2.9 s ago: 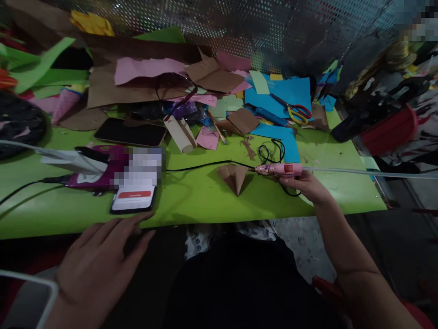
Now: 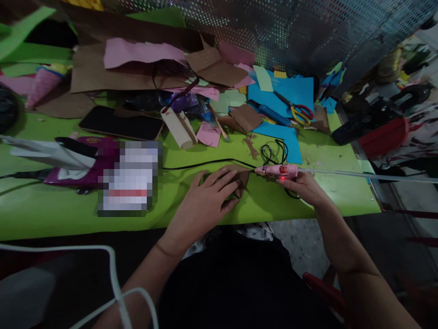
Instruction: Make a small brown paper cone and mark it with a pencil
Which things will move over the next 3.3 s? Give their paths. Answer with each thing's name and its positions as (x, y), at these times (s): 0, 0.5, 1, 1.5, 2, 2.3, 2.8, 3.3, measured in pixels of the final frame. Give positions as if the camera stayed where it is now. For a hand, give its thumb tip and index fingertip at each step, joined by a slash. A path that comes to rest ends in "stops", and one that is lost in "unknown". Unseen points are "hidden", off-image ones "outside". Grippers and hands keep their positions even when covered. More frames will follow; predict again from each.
pink hot glue gun: (279, 172) (280, 172) (278, 174) (279, 174) (278, 173) (277, 179) (276, 182) (275, 188)
left hand: (236, 198)/(242, 183) (236, 198)/(243, 183) (236, 199)/(242, 183) (234, 195)/(241, 183) (235, 194)/(242, 184) (233, 193)/(241, 182) (227, 190)/(240, 182) (224, 188)/(238, 183)
right hand: (275, 180)/(266, 171) (276, 180)/(267, 171) (274, 184)/(264, 175) (275, 184)/(264, 175) (274, 183)/(265, 175) (273, 190)/(263, 180) (272, 192)/(264, 183) (272, 199)/(262, 188)

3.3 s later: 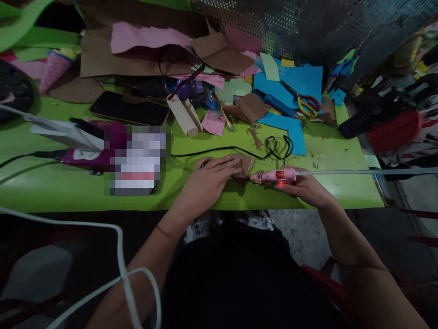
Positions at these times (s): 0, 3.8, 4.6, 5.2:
small brown paper cone: (244, 166) (242, 169) (238, 171) (232, 165)
pink hot glue gun: (277, 176) (279, 164) (334, 138) (336, 149)
left hand: (228, 175)/(241, 172) (227, 176)/(239, 173) (231, 175)/(235, 175) (225, 168)/(225, 152)
right hand: (274, 187)/(264, 177) (276, 172)/(270, 167) (327, 141)/(317, 144) (334, 145)/(327, 155)

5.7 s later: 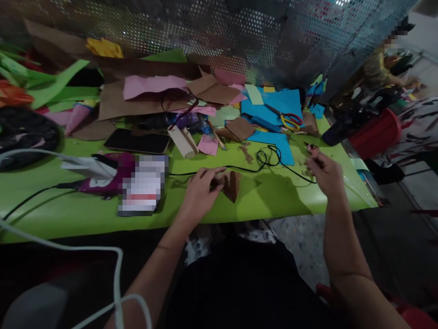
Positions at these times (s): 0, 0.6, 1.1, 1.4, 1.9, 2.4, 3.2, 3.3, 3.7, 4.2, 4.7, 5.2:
small brown paper cone: (231, 185) (229, 160) (235, 162) (237, 165) (235, 167) (236, 172) (235, 172) (235, 173) (238, 172) stops
left hand: (219, 184)/(225, 169) (221, 171)/(214, 165) (234, 177)/(225, 176) (228, 173)/(218, 172) (231, 173)/(227, 164) (226, 178)/(232, 167) (224, 176)/(233, 168) (223, 176)/(233, 167) (222, 177)/(232, 166) (222, 177)/(231, 168) (225, 179)/(233, 169) (227, 178)/(234, 171)
right hand: (305, 161)/(306, 165) (246, 175)/(246, 165) (240, 168)/(243, 169) (244, 165)/(248, 170) (241, 167)/(248, 172) (240, 165)/(248, 172) (242, 165)/(246, 173) stops

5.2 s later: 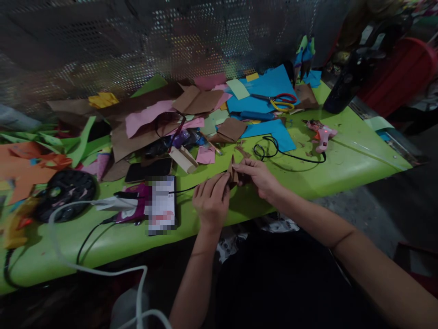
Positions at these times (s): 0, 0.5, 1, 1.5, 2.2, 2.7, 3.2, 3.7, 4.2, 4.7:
small brown paper cone: (234, 174) (234, 174) (232, 175) (233, 176) (236, 178) (235, 179) (235, 171) (237, 170) (241, 169) (253, 176)
left hand: (226, 183)/(230, 174) (225, 183)/(231, 175) (224, 184)/(230, 175) (229, 188)/(234, 178) (228, 177)/(227, 171) (229, 176)/(226, 177) (221, 171)/(218, 171) (224, 174)/(221, 174) (219, 175)/(217, 176) (230, 202)/(232, 200)
right hand: (231, 166)/(242, 173) (231, 166)/(242, 173) (230, 168)/(238, 177) (232, 174)/(239, 174) (243, 180)/(241, 180) (239, 180)/(238, 179) (239, 172)/(240, 168) (240, 168)/(243, 167) (244, 165)/(247, 165) (255, 155)/(253, 152)

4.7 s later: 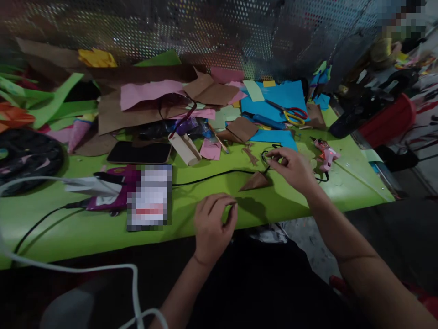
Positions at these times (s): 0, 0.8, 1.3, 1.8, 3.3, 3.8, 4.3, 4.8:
small brown paper cone: (257, 182) (257, 182) (257, 182) (257, 182) (253, 190) (255, 189) (255, 186) (256, 184)
yellow pencil: (218, 138) (217, 135) (266, 135) hidden (264, 182) (266, 180) (268, 179) (271, 175)
left hand: (234, 206)/(237, 204) (257, 216)/(259, 199) (252, 220)/(255, 205) (253, 218)/(253, 200) (257, 217)/(255, 194) (257, 216)/(255, 194) (257, 214)/(254, 190) (257, 213)/(254, 190)
right hand: (267, 161)/(264, 158) (224, 142)/(221, 136) (274, 142)/(266, 134) unknown

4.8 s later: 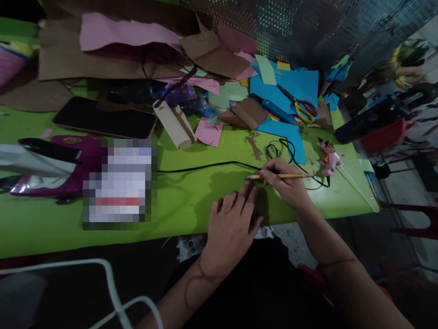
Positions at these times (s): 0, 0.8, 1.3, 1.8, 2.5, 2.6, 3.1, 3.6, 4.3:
small brown paper cone: (256, 180) (260, 177) (265, 176) (265, 176) (261, 177) (261, 177) (259, 178) (261, 178) (266, 177)
yellow pencil: (281, 175) (286, 174) (307, 168) (306, 169) (285, 177) (284, 177) (280, 179) (287, 176) (297, 174)
right hand: (261, 172)/(263, 177) (266, 171)/(267, 176) (289, 160)/(288, 167) (292, 160)/(291, 168) (267, 172)/(266, 177) (265, 173)/(263, 177) (260, 176)/(260, 180) (266, 172)/(267, 177) (278, 167)/(278, 173)

